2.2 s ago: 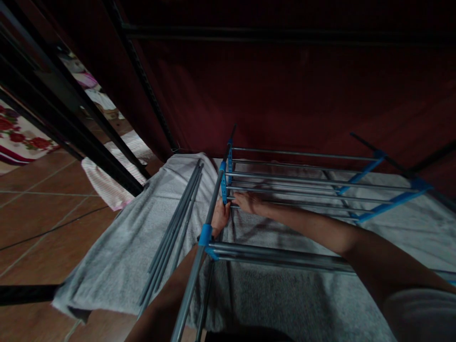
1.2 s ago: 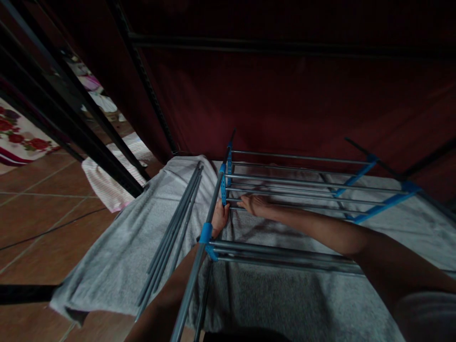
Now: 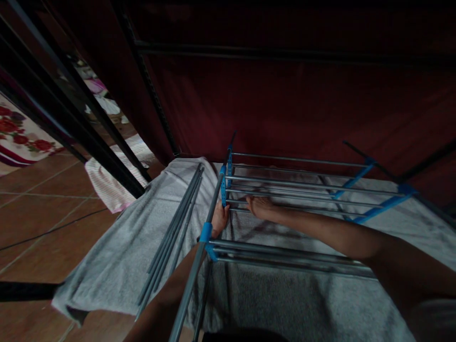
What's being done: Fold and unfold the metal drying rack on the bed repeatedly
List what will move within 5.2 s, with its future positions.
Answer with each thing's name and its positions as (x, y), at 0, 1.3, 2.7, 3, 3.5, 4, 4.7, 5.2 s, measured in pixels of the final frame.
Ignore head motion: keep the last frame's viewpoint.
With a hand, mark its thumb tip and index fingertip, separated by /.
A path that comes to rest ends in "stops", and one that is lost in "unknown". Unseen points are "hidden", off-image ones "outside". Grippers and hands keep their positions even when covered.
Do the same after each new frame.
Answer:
metal drying rack with blue joints: (294, 217) (291, 221) (304, 226) (308, 228) (329, 232) (331, 226) stops
left hand: (228, 206)/(230, 204) (228, 206)/(228, 202) (241, 176)/(228, 172) (330, 244)/(319, 226) (374, 261)/(359, 250) (371, 252)/(357, 248) (377, 251)/(360, 245) (383, 258)/(364, 255)
right hand: (246, 206)/(248, 204) (269, 215)/(263, 212) outside (454, 262)/(449, 254) outside/(453, 256) outside/(453, 253) stops

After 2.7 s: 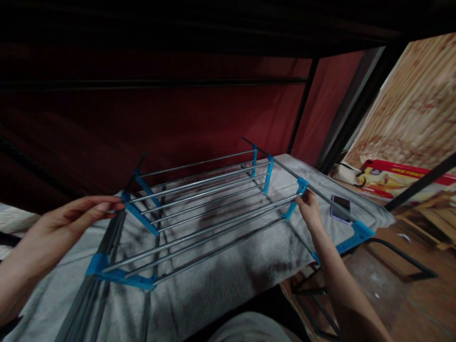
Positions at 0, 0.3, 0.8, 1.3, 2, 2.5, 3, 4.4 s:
metal drying rack with blue joints: (224, 214) (227, 214) (230, 209) stops
left hand: (108, 201)/(115, 201) (204, 219)/(207, 209) (250, 215)/(249, 212) (249, 210)/(249, 211) (251, 207)/(250, 208) (253, 210)/(252, 213) (254, 210)/(251, 218) (247, 213)/(238, 216)

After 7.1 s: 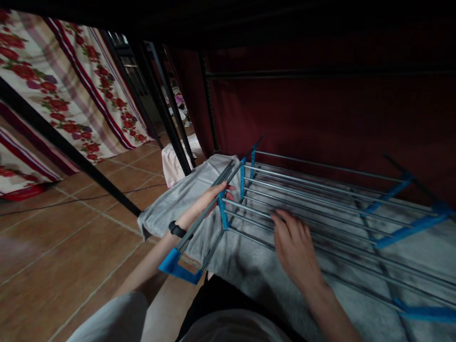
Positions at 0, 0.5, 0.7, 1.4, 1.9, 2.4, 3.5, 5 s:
metal drying rack with blue joints: (299, 220) (293, 218) (292, 218) (290, 219) (289, 218) (289, 218) (290, 214) (314, 221)
right hand: (280, 232)/(271, 217) (260, 216)/(251, 207) (259, 216)/(251, 209) (257, 216)/(253, 209) (257, 217)/(253, 210) (258, 217)/(253, 211) (277, 223)/(283, 226) (294, 229)/(304, 232)

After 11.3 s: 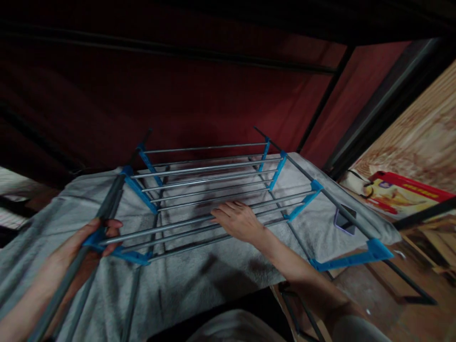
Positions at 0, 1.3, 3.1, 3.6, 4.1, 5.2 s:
metal drying rack with blue joints: (224, 201) (213, 209) (220, 202) stops
right hand: (213, 223)/(215, 217) (220, 224)/(214, 214) (230, 264)/(223, 255) stops

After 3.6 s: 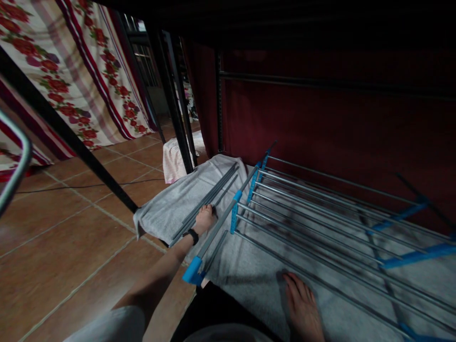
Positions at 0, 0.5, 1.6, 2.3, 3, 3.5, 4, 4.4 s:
gray metal rod: hidden hidden (245, 195) (260, 214) (270, 237) (281, 268) (283, 284) (284, 281)
right hand: (287, 294)/(283, 278) (288, 293)/(284, 278) (289, 292)/(283, 277) (300, 287)/(293, 272) (329, 291)/(320, 273) (323, 294)/(311, 274) (331, 309)/(315, 283) (333, 309)/(318, 283)

